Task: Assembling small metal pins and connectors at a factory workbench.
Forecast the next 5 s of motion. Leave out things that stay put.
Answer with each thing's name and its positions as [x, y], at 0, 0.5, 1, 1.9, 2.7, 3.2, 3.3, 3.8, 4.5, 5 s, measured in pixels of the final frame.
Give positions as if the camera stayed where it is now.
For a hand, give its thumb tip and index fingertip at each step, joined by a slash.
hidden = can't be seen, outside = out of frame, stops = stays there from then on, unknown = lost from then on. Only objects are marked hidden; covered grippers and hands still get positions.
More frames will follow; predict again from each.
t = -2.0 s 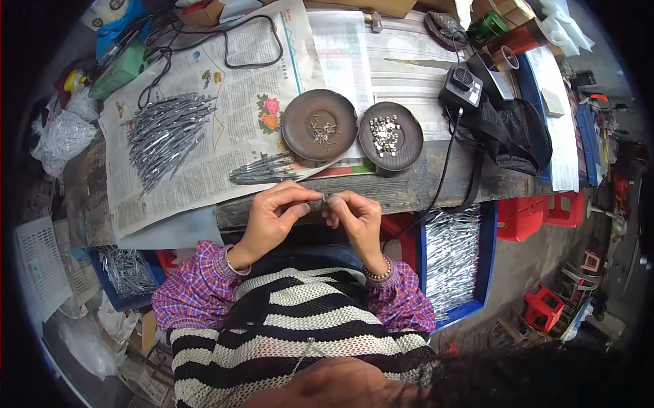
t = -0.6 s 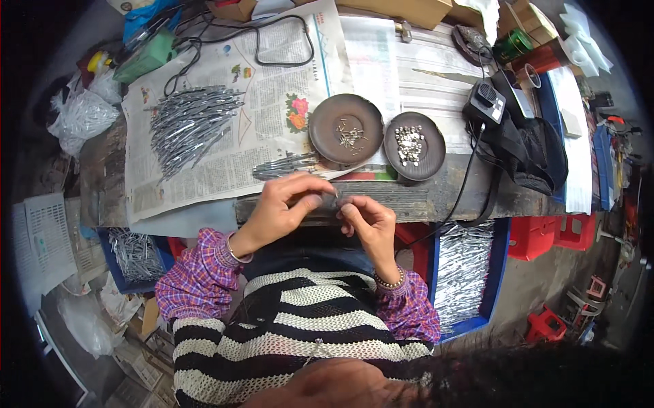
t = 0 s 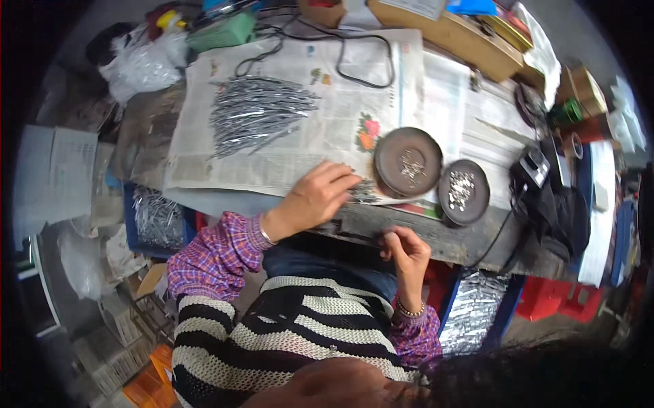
slim silver metal rod: [356, 187] [320, 179] [320, 179] hidden hidden hidden hidden hidden hidden hidden
slim silver metal rod: hidden hidden hidden [244, 154] [309, 172] [375, 208] [383, 210] [384, 213] [384, 209] [390, 209]
left hand: [345, 197]/[358, 180] [289, 176]/[298, 162] [254, 166]/[256, 159] [231, 162]/[230, 151] [279, 166]/[281, 162] [368, 177]/[389, 167] [375, 171]/[395, 162] [371, 182]/[389, 168] [381, 167]/[386, 162] [386, 154]/[395, 148]
right hand: [388, 235]/[384, 232] [384, 231]/[381, 230] [344, 195]/[340, 174] [350, 197]/[344, 183] [363, 192]/[356, 174] [379, 224]/[366, 210] [383, 223]/[370, 210] [387, 223]/[382, 209] [388, 224]/[383, 210] [396, 217]/[388, 205]

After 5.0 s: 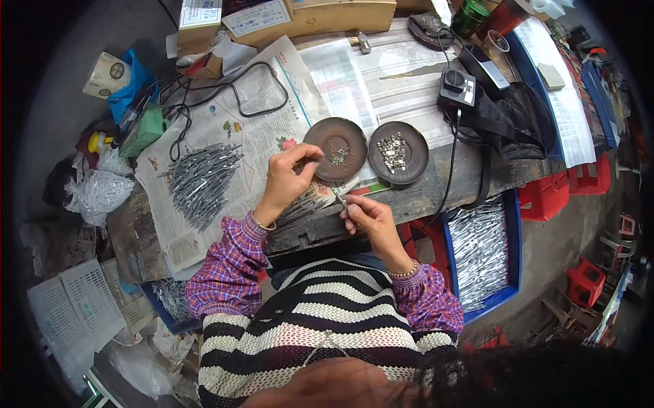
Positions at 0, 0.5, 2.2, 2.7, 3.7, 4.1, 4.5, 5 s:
slim silver metal rod: [342, 203] [343, 201] [332, 210] [332, 209] [323, 201] [327, 203] [338, 209] [346, 212]
left hand: [314, 162]/[318, 153] [315, 168]/[318, 162] [322, 206]/[315, 192] [321, 203]/[316, 190] [319, 201]/[320, 193] [327, 207]/[330, 191] [331, 214]/[336, 203] [337, 214]/[344, 204]
right hand: [350, 208]/[341, 200] [351, 205]/[342, 197] [340, 218]/[333, 214] [341, 218]/[333, 212] [408, 188]/[407, 175] [378, 200]/[379, 193] [349, 210]/[344, 204] [354, 210]/[352, 208]

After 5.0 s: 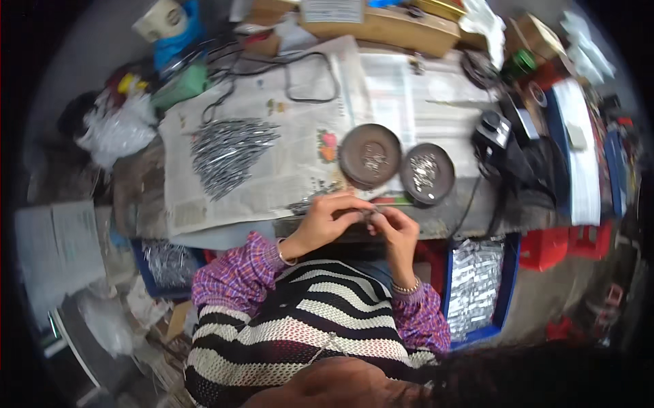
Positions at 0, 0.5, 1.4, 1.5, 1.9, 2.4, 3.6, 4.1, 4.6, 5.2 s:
slim silver metal rod: [367, 215] [374, 215] [352, 214] [354, 213] [359, 209] [358, 210] [354, 210] [349, 213] [349, 214] [359, 232]
left hand: [358, 215]/[368, 207] [363, 219]/[370, 209] [347, 217]/[355, 209] [349, 217]/[356, 209] [350, 215]/[356, 206] [353, 217]/[359, 209] [345, 217]/[352, 207] [343, 221]/[350, 212] [343, 221]/[350, 211] [349, 237]/[358, 227]
right hand: [375, 215]/[372, 213] [380, 214]/[380, 213] [360, 215]/[358, 212] [360, 215]/[360, 212] [366, 211]/[367, 206] [390, 200]/[385, 201] [371, 215]/[371, 202] [376, 231]/[381, 202] [384, 237]/[389, 205] [377, 231]/[390, 210]

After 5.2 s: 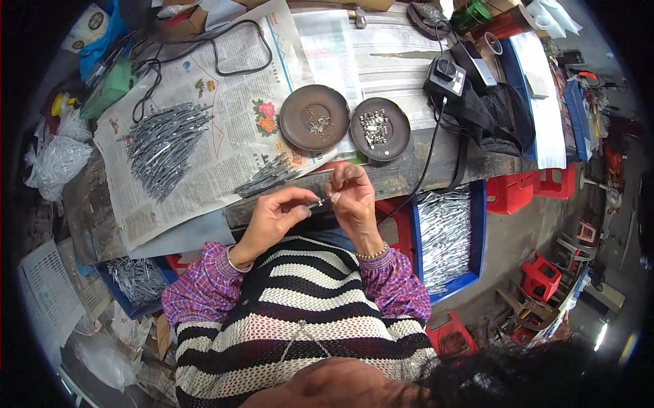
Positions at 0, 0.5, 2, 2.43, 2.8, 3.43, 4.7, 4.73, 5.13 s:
slim silver metal rod: [316, 204] [314, 203] [308, 195] [308, 197] [309, 193] [262, 214] [266, 157] [267, 158] hidden
left hand: [305, 212]/[313, 199] [305, 211]/[313, 199] [301, 199]/[308, 189] [303, 201]/[309, 191] [303, 200]/[308, 188] [253, 214]/[254, 211] [258, 161]/[260, 154] [258, 162]/[261, 156] [215, 165]/[218, 156]
right hand: [335, 201]/[346, 176] [330, 201]/[343, 186] [320, 191]/[321, 190] [320, 190]/[315, 200] [350, 169]/[342, 193] [345, 169]/[340, 191] [307, 203]/[301, 206] [307, 203]/[301, 206] [302, 209]/[300, 204]

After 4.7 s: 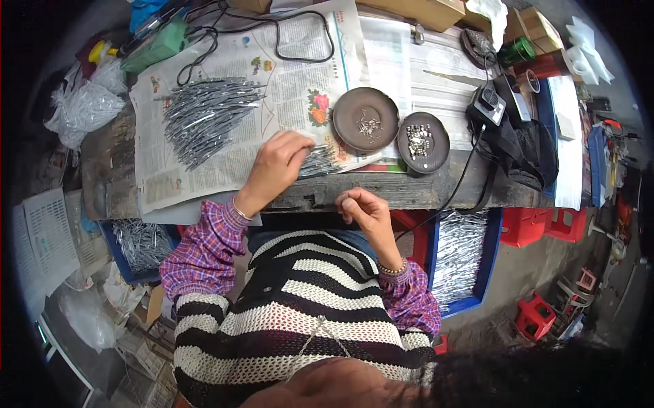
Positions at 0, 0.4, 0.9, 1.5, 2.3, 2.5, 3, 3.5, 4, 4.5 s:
slim silver metal rod: hidden hidden [227, 146] [266, 172] [360, 188] [372, 191] [378, 188] [374, 184] [367, 191] [364, 197]
left hand: [303, 151]/[307, 145] [259, 145]/[264, 135] [221, 156]/[222, 144] [244, 176]/[254, 166] [353, 132]/[367, 121] [360, 131]/[368, 124] [362, 127]/[365, 125] [356, 127]/[364, 120] [357, 178]/[359, 172] [356, 178]/[358, 172]
right hand: [344, 200]/[337, 201] [338, 205]/[337, 199] [322, 203]/[321, 194] [321, 205]/[318, 193] [363, 196]/[353, 180] [377, 192]/[362, 178] [384, 192]/[371, 179] [377, 192]/[367, 175] [369, 194]/[362, 175] [364, 197]/[358, 176]

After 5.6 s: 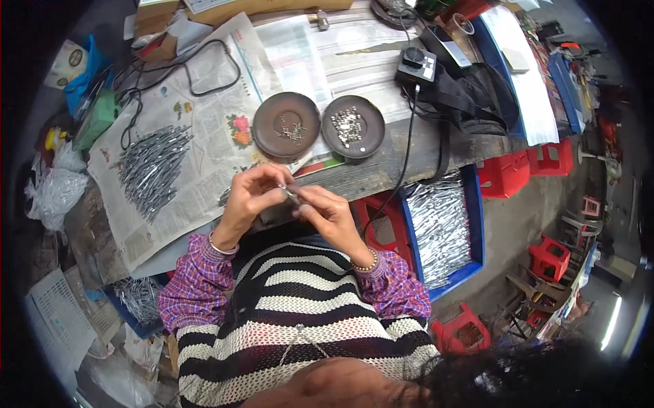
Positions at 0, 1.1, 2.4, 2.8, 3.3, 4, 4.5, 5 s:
left hand: [283, 192]/[282, 184] [289, 196]/[292, 183] [293, 200]/[298, 190] stops
right hand: [303, 208]/[293, 190] [320, 185]/[321, 183] [305, 193]/[305, 193] [307, 190]/[302, 193] [309, 190]/[305, 193] [309, 189]/[303, 186] [310, 187]/[301, 194] [309, 191]/[306, 189]

